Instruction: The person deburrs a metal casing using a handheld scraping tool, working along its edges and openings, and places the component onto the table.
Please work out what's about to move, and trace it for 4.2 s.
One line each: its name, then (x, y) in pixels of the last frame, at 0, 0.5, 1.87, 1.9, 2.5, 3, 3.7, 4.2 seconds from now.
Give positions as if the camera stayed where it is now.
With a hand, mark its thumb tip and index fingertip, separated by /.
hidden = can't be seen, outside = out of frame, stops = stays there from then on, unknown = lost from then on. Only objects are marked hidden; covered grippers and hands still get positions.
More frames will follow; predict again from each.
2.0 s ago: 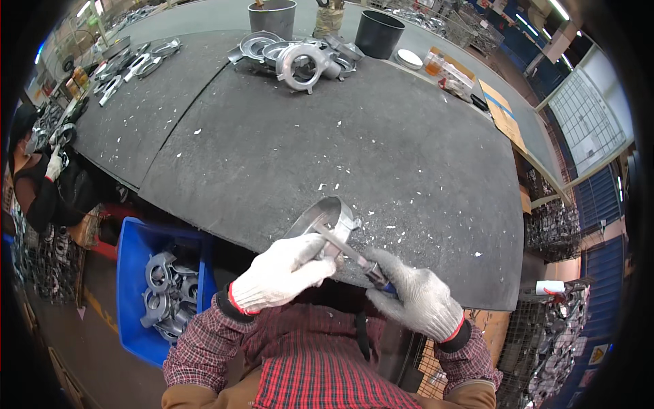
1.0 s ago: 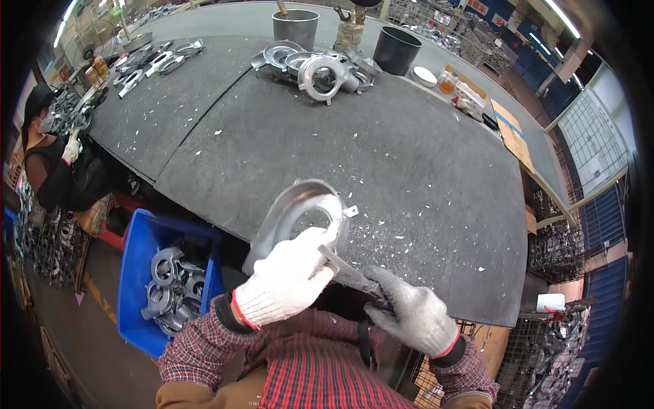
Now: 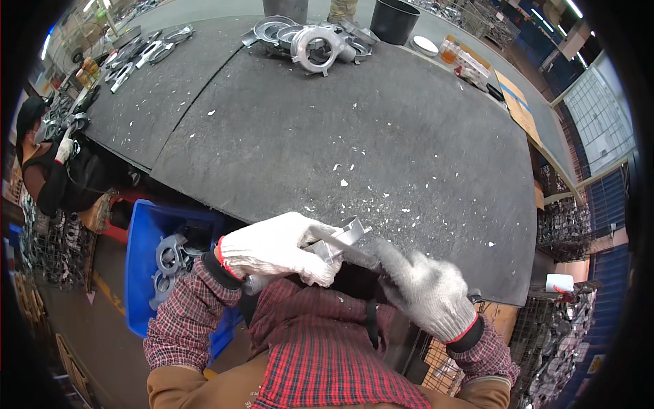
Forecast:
silver metal casing: (329, 243) (328, 212) (334, 231) (331, 229) (328, 234) stops
blue-handled pneumatic file: (372, 263) (375, 286) (382, 255) (384, 257) (373, 264) (373, 267) (381, 264) (365, 268)
left hand: (325, 284)/(346, 254) (328, 285)/(344, 231) (338, 268)/(349, 211) (334, 266)/(351, 211) (330, 274)/(349, 229) (337, 272)/(353, 233) (329, 289)/(351, 234) (325, 296)/(350, 234)
right hand: (387, 285)/(377, 246) (379, 311)/(368, 269) (383, 282)/(382, 242) (386, 284)/(385, 243) (381, 293)/(381, 248) (382, 292)/(378, 252) (384, 289)/(383, 248) (382, 293)/(374, 251)

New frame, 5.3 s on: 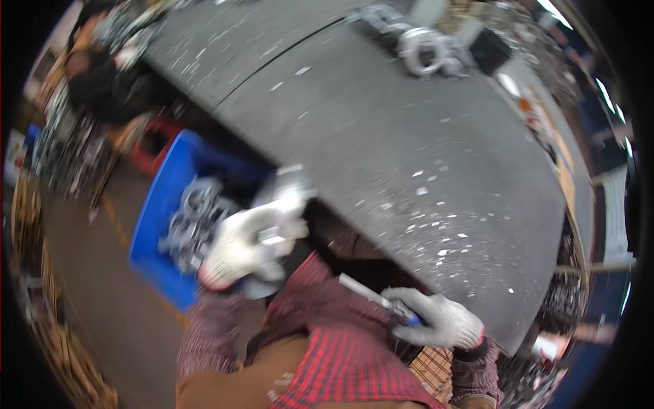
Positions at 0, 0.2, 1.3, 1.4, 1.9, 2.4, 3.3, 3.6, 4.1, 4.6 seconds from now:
silver metal casing: (278, 220) (215, 239) hidden hidden (203, 256) stops
silver metal casing: (425, 51) (425, 51) (459, 86) (453, 130) (392, 203) (408, 220) (403, 211) (399, 213) (401, 218) (414, 218)
blue-handled pneumatic file: (393, 307) (438, 255) (446, 267) (476, 254) (445, 280) (425, 289) (409, 278) (398, 256) (411, 242) (426, 241)
left hand: (277, 272)/(287, 225) (237, 230)/(223, 192) (432, 99)/(422, 86) (413, 136)/(410, 125) (347, 187)/(369, 170) (370, 190)/(391, 186) (366, 186)/(375, 179) (357, 181)/(368, 170) (357, 198)/(365, 187) (360, 246)/(379, 230)
right hand: (396, 329)/(389, 289) (422, 275)/(440, 244) (437, 267)/(453, 248) (465, 263)/(472, 243) (442, 296)/(461, 254) (427, 323)/(429, 285) (420, 301)/(413, 259) (414, 280)/(406, 243) (418, 266)/(416, 225) (431, 268)/(432, 230)

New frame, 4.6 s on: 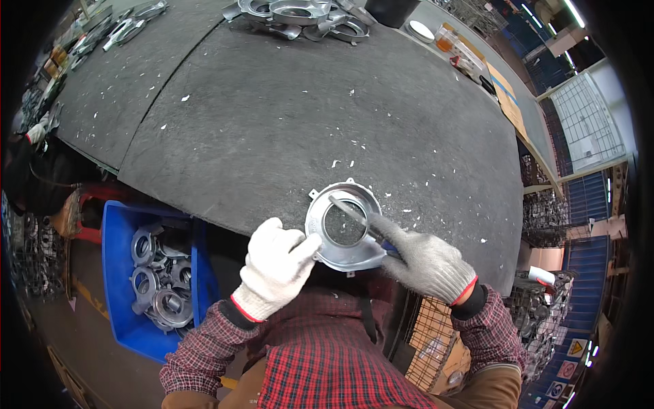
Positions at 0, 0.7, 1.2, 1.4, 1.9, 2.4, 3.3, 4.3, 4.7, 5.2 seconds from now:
silver metal casing: (345, 225) (354, 223) (354, 220) (354, 192) (362, 178) (358, 172) (392, 153) (325, 271) (318, 278) (319, 276)
blue-handled pneumatic file: (375, 231) (397, 232) (415, 250) (436, 254) (349, 262) (388, 248) (383, 227) (376, 278) (365, 290) (370, 283)
left hand: (306, 257)/(318, 239) (351, 272)/(351, 266) (353, 271)/(354, 260) (341, 229)/(345, 220) (314, 172)/(314, 179) (312, 177)/(313, 179) (376, 157)/(375, 137) (319, 301)/(318, 258) (319, 295)/(308, 259) (321, 297)/(310, 256)
right hand: (388, 259)/(378, 217) (409, 252)/(398, 212) (427, 273)/(421, 234) (436, 282)/(442, 230) (360, 284)/(348, 242) (409, 253)/(378, 239) (392, 242)/(393, 196) (379, 298)/(381, 253) (376, 307)/(366, 269) (379, 299)/(373, 257)

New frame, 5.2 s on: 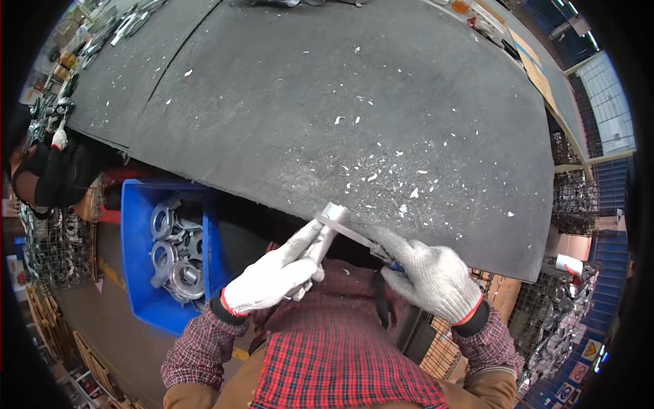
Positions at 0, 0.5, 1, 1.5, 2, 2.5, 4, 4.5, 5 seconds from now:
silver metal casing: (322, 241) (324, 239) (324, 234) (323, 233) (319, 236) (321, 249) (326, 173) (310, 165) (318, 162)
blue-handled pneumatic file: (378, 252) (374, 264) (368, 268) (368, 254) (373, 256) (353, 275) (388, 251) (403, 232) (371, 263)
left hand: (319, 263)/(316, 221) (333, 260)/(321, 212) (326, 252)/(324, 211) (327, 241)/(320, 210) (317, 256)/(317, 230) (323, 303)/(322, 255) (359, 262)/(329, 168) (337, 230)/(331, 174) (338, 233)/(331, 181)
right hand: (388, 271)/(381, 222) (386, 286)/(379, 242) (372, 290)/(370, 239) (377, 275)/(369, 233) (377, 283)/(369, 235) (376, 292)/(354, 256) (386, 283)/(385, 227) (383, 278)/(395, 212) (367, 289)/(370, 230)

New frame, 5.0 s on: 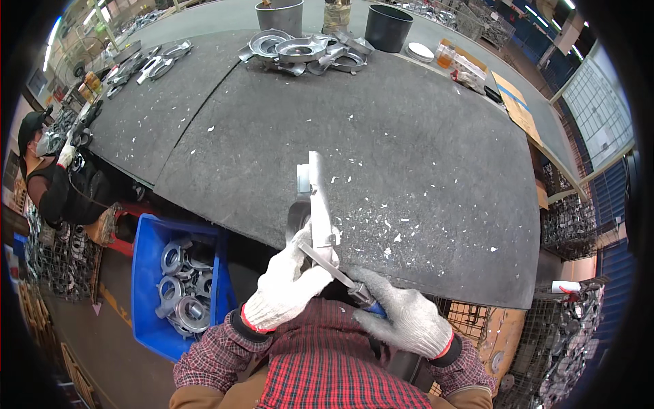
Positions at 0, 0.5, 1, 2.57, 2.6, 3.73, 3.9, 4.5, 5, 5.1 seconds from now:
silver metal casing: (317, 212) (319, 212) (328, 218) (315, 209) (311, 206) (326, 229) (329, 228) (345, 217) (352, 222) (355, 224)
blue-handled pneumatic file: (360, 293) (364, 284) (367, 279) (370, 293) (370, 292) (369, 265) (378, 256) (447, 209) (391, 250) (397, 250)
left hand: (331, 266)/(328, 227) (330, 270)/(322, 227) (337, 274)/(330, 230) (320, 274)/(327, 242) (319, 271)/(325, 238) (328, 261)/(336, 243) (330, 258)/(336, 241) (332, 261)/(341, 211) (337, 255)/(350, 232) (338, 259)/(349, 235)
right hand: (357, 315)/(359, 266) (365, 306)/(365, 259) (368, 306)/(361, 262) (370, 318)/(361, 271) (368, 316)/(361, 268) (382, 286)/(372, 247) (383, 279)/(378, 232) (427, 239)/(443, 202) (396, 281)/(394, 226) (398, 281)/(398, 226)

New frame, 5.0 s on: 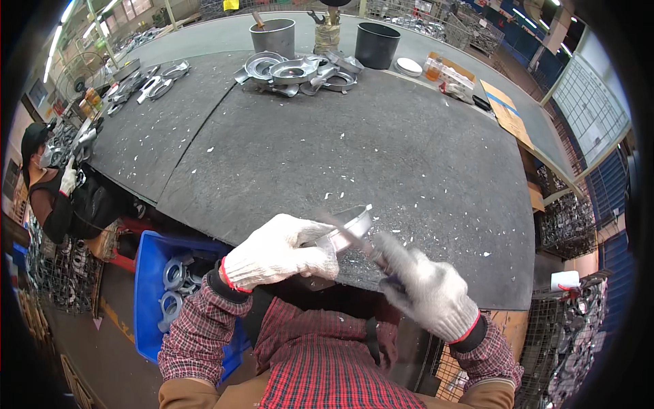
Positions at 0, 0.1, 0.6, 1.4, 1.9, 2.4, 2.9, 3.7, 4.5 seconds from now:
silver metal casing: (342, 233) (345, 235) (338, 240) (307, 224) (300, 243) (302, 240) (307, 233) (294, 225) (311, 251)
blue-handled pneumatic file: (380, 258) (386, 258) (371, 271) (361, 284) (358, 285) (356, 287) (352, 280) (360, 291) (369, 275)
left hand: (329, 264)/(341, 243) (330, 268)/(341, 246) (310, 285)/(335, 247) (317, 267)/(309, 208) (325, 270)/(318, 241) (325, 273)/(321, 246) (310, 276)/(318, 262) (312, 278)/(315, 248) (323, 289)/(322, 261)
right hand: (387, 287)/(381, 235) (389, 287)/(385, 236) (395, 298)/(375, 258) (362, 308)/(354, 256) (360, 313)/(361, 260) (357, 312)/(355, 261) (359, 300)/(350, 252) (365, 322)/(347, 274) (377, 294)/(369, 251)

